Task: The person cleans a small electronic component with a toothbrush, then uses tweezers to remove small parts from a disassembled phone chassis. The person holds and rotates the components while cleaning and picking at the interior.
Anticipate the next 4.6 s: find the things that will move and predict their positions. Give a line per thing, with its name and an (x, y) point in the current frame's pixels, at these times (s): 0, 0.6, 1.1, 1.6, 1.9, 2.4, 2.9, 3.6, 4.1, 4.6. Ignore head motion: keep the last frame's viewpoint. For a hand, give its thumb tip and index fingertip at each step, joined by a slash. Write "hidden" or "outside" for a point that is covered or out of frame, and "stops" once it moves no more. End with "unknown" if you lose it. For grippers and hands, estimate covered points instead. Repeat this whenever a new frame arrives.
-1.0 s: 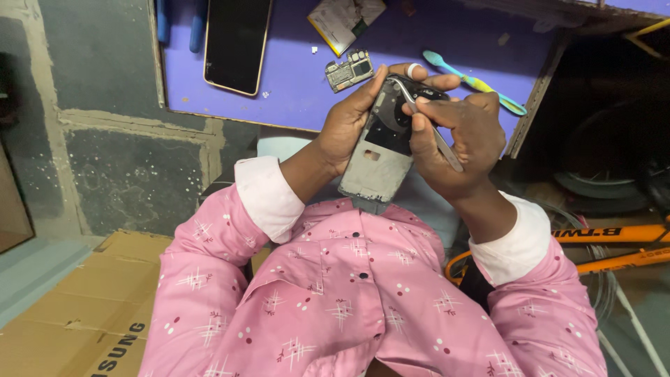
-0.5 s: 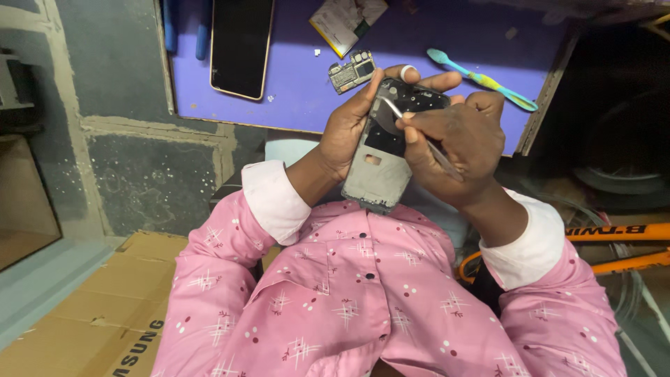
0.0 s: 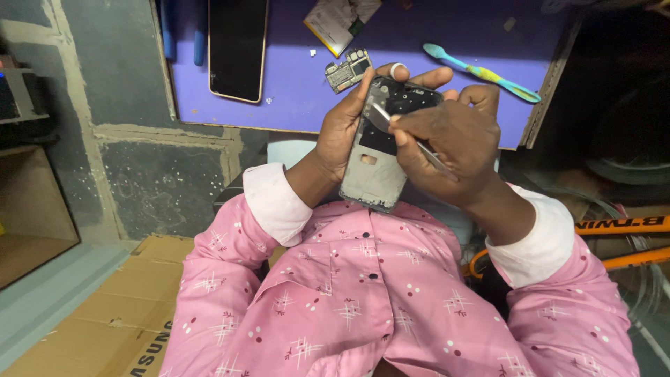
curved metal tweezers: (412, 139) (419, 141) (425, 134) (415, 140) (415, 143) (405, 152) (417, 138) (414, 144) (397, 150) (403, 151)
left hand: (369, 68)/(401, 85) (371, 67)/(403, 86) (372, 68)/(404, 88) (369, 69)/(399, 88) (367, 67)/(397, 85) (368, 67)/(397, 81) (365, 60)/(399, 70) (362, 65)/(400, 71) (360, 62)/(400, 71) (355, 60)/(394, 68)
right hand: (399, 129)/(404, 127) (401, 129)/(407, 124) (408, 122)/(414, 115) (398, 132)/(403, 127) (396, 133)/(401, 130) (388, 142)/(393, 141) (397, 131)/(399, 123) (395, 134)/(395, 128) (386, 142)/(388, 138) (385, 138)/(387, 133)

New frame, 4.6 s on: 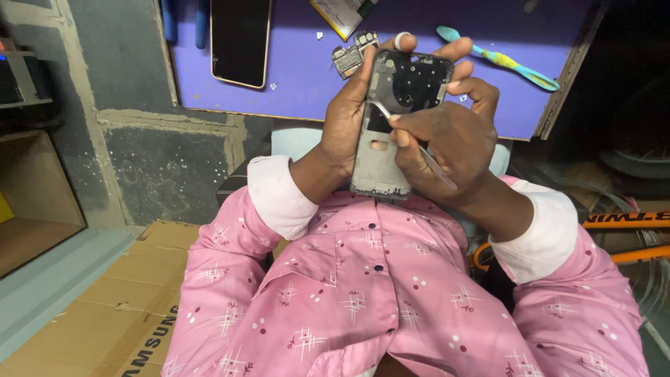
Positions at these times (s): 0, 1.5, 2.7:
grey and black phone chassis: (398, 125) (401, 127) (373, 234)
curved metal tweezers: (415, 145) (530, 102) (460, 139)
left hand: (366, 45)/(408, 55) (351, 35)/(413, 53) (398, 149)/(413, 227)
right hand: (396, 131)/(399, 126) (496, 111)/(527, 73) (411, 163)/(428, 135)

